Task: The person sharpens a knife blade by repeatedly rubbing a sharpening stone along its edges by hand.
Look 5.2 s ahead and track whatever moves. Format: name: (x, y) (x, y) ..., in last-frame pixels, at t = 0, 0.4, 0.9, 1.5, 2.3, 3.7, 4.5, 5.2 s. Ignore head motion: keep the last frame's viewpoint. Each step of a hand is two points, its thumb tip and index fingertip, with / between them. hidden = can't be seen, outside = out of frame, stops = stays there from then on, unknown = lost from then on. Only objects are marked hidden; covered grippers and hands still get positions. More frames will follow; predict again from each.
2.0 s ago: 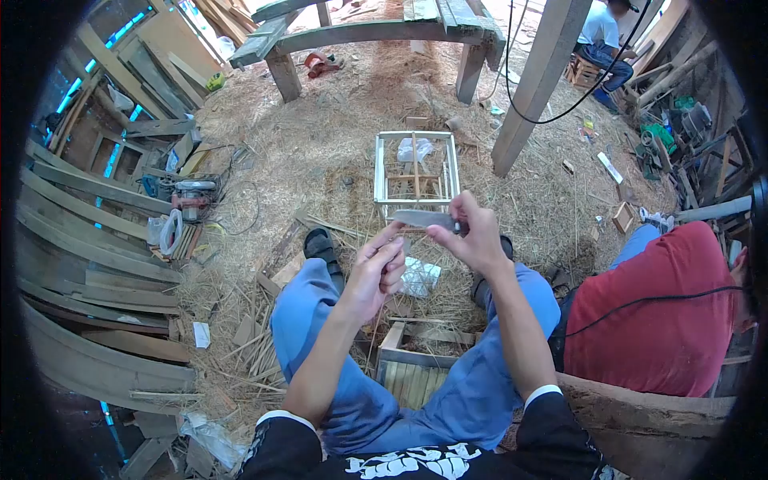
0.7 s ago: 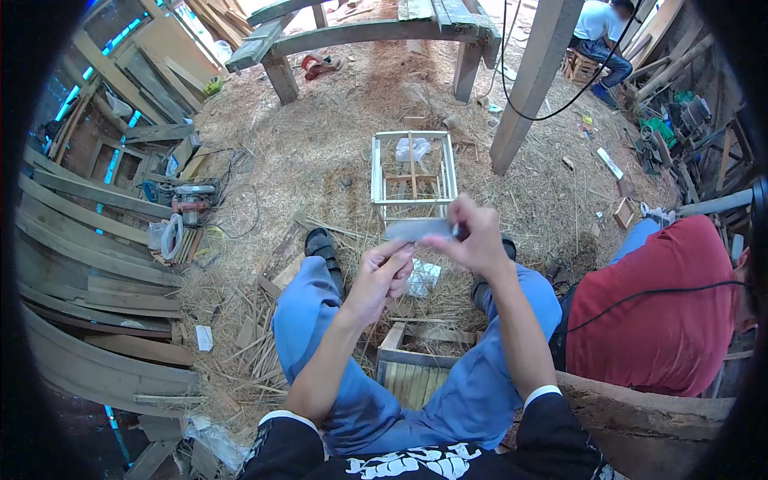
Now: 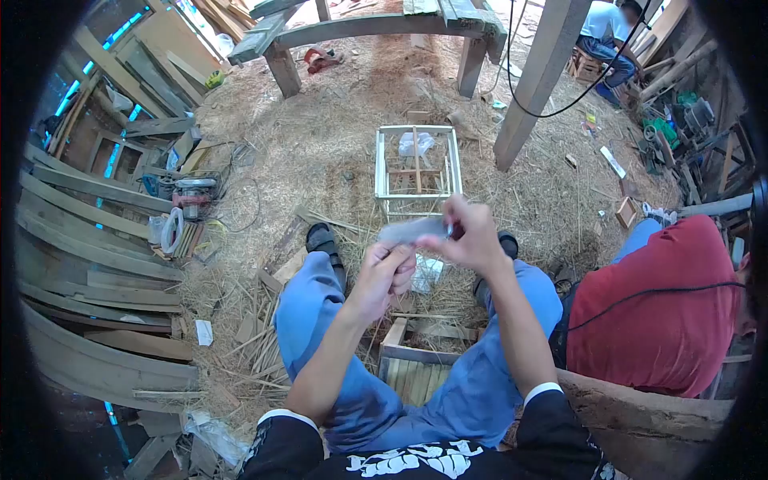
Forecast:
knife with dark handle: (422, 229) (422, 220) (438, 207) (431, 216) (433, 211) (439, 208) (438, 222) (462, 190)
thin bamboo stick: (384, 307) (391, 289) (396, 283) (396, 281) (400, 278) stops
left hand: (411, 245)/(421, 224) (409, 238)/(420, 234) (417, 241)/(428, 241) (411, 242)/(422, 237) (415, 242)/(427, 241) (410, 241)/(423, 226) (414, 244)/(427, 234) (416, 245)/(429, 242)
right hand: (418, 243)/(451, 223) (419, 232)/(450, 216) (432, 221)/(465, 217) (425, 230)/(459, 224) (426, 226)/(461, 219) (432, 220)/(466, 214) (431, 231)/(464, 223) (450, 200)/(483, 204)

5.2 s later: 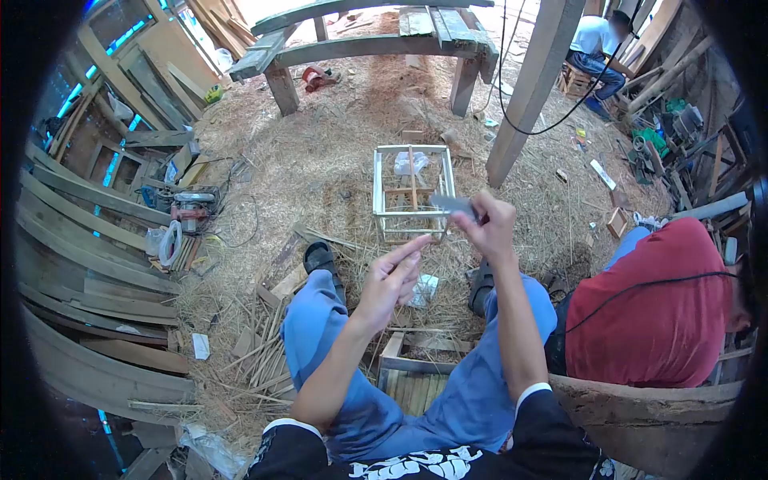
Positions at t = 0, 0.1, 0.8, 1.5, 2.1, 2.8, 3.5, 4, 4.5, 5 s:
knife with dark handle: (457, 205) (428, 246) (436, 223) (454, 209) (458, 203) (477, 210) (435, 216) (419, 212) (430, 216) (425, 217)
thin bamboo stick: (401, 286) (396, 287) (399, 282) (396, 272) (411, 258) (392, 280) (356, 275) (318, 193) (367, 151) (397, 140)
left hand: (416, 256)/(427, 253) (416, 256)/(427, 249) (415, 254)/(423, 235) (410, 247)/(413, 227) (422, 250)/(427, 235) (416, 241)/(433, 225) (401, 236)/(396, 223) (369, 225)/(376, 225) (389, 228)/(394, 233) (391, 229)/(390, 216)
right hand: (446, 214)/(477, 218) (423, 255)/(458, 245) (427, 236)/(458, 232) (448, 200)/(458, 211) (435, 217)/(432, 220) (451, 214)/(450, 217) (413, 223)/(406, 228) (402, 228)/(404, 230) (421, 226)/(421, 228) (416, 220)/(416, 224)

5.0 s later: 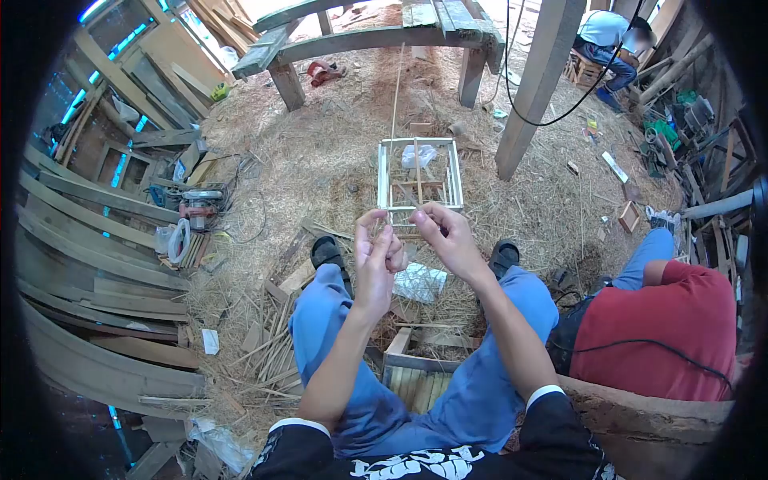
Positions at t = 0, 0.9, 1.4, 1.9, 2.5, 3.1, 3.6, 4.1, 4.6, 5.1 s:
knife with dark handle: (425, 214) (418, 243) (426, 235) (423, 245) (421, 251) (423, 248) (430, 233) (423, 249) (431, 237) (435, 231)
thin bamboo stick: (394, 134) (411, 200) (417, 196) (432, 189) (435, 191) (453, 151) (447, 153) (460, 159) (440, 160) (447, 153)
left hand: (388, 228)/(388, 213) (402, 253)/(414, 232) (409, 250)/(420, 226) (411, 254)/(426, 245) (412, 258)/(426, 245) (411, 263)/(420, 233) (410, 258)/(411, 263) (413, 261)/(420, 262) (408, 257)/(417, 232) (411, 262)/(425, 240)
right hand: (415, 218)/(416, 221) (412, 254)/(428, 233) (422, 248)/(441, 229) (420, 254)/(441, 237) (423, 257)/(443, 236) (419, 257)/(439, 238) (425, 245)/(444, 227) (420, 256)/(442, 235) (425, 248)/(447, 230) (431, 243)/(453, 226)

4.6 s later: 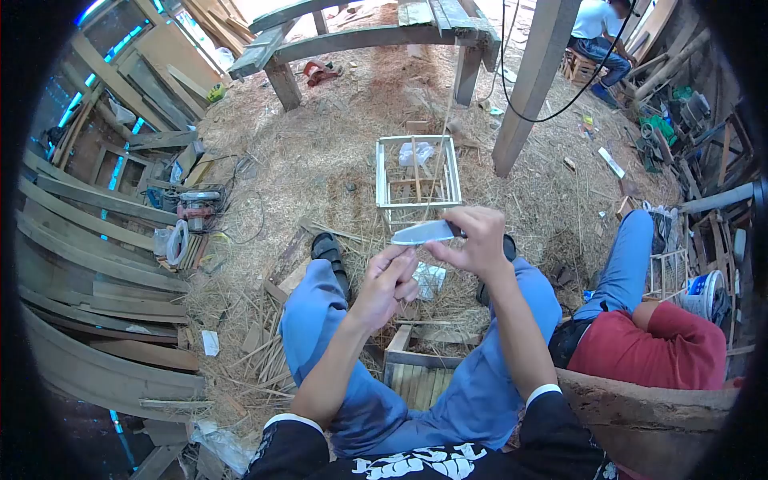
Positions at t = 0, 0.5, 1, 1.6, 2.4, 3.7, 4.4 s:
knife with dark handle: (431, 232) (435, 226) (431, 240) (427, 239) (435, 214) stops
thin bamboo stick: (439, 156) (446, 149) (458, 157) (455, 148) (435, 168) (458, 144) (455, 143)
right hand: (425, 243)/(447, 225) (432, 238)/(452, 221) (429, 247)/(452, 229) (423, 246)/(447, 229) (425, 230)/(449, 216) stops

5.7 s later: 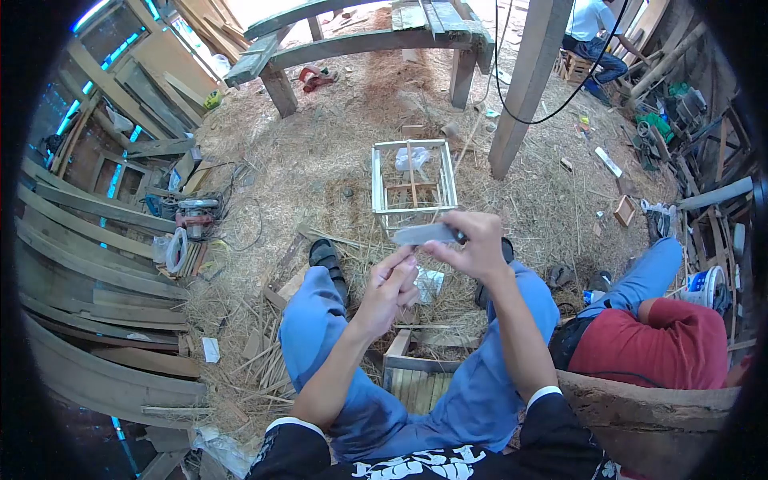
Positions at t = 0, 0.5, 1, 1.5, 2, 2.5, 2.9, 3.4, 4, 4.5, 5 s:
knife with dark handle: (431, 234) (430, 221) (425, 234) (416, 245) (416, 254) (418, 253) (427, 250) (431, 252) (428, 248) (436, 242) (437, 236)
thin bamboo stick: (461, 156) (456, 148) (453, 151) (454, 156) (470, 174) (447, 180) (464, 173) (470, 177) (458, 174) (456, 172) (448, 161)
left hand: (412, 261)/(423, 237) (412, 255)/(413, 231) (411, 251)/(420, 241) (402, 253)/(410, 236) (404, 264)/(414, 236) (409, 265)/(415, 235) (412, 265)/(425, 239) (414, 267)/(426, 241) (416, 265)/(428, 243) (410, 264)/(411, 268) (407, 265)/(421, 254)
right hand: (427, 245)/(443, 224) (434, 233)/(430, 214) (427, 247)/(423, 222) (412, 258)/(415, 229) (415, 269)/(421, 234) (415, 267)/(422, 229) (426, 265)/(433, 225) (428, 264)/(435, 230) (427, 260)/(439, 233) (432, 255)/(447, 229) (433, 247)/(451, 228)

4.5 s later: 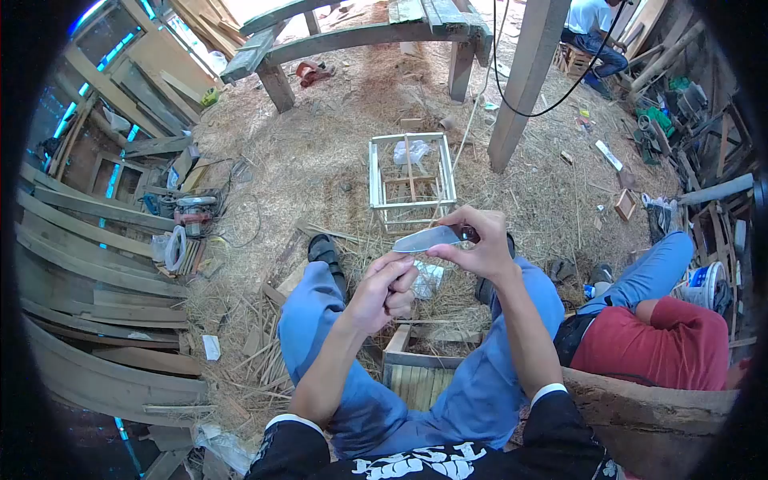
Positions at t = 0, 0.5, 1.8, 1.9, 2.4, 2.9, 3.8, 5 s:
knife with dark handle: (433, 238) (435, 231) (439, 231) (437, 231) (423, 240) (410, 254) (430, 232) (431, 231)
thin bamboo stick: (454, 166) (445, 154) (464, 157) (464, 156) (453, 161) (444, 174) (437, 158) (441, 157)
left hand: (407, 260)/(408, 264) (404, 261)/(418, 250) (412, 263)/(426, 242) (413, 261)/(425, 240) (408, 251)/(417, 246) (403, 264)/(412, 236) (399, 257)/(405, 236) (405, 258)/(413, 243)
right hand: (429, 251)/(445, 224) (430, 243)/(448, 223) (436, 243)/(436, 225) (434, 244)/(436, 224) (421, 255)/(423, 229) (410, 267)/(415, 230) (424, 245)/(430, 215) (428, 241)/(433, 216)

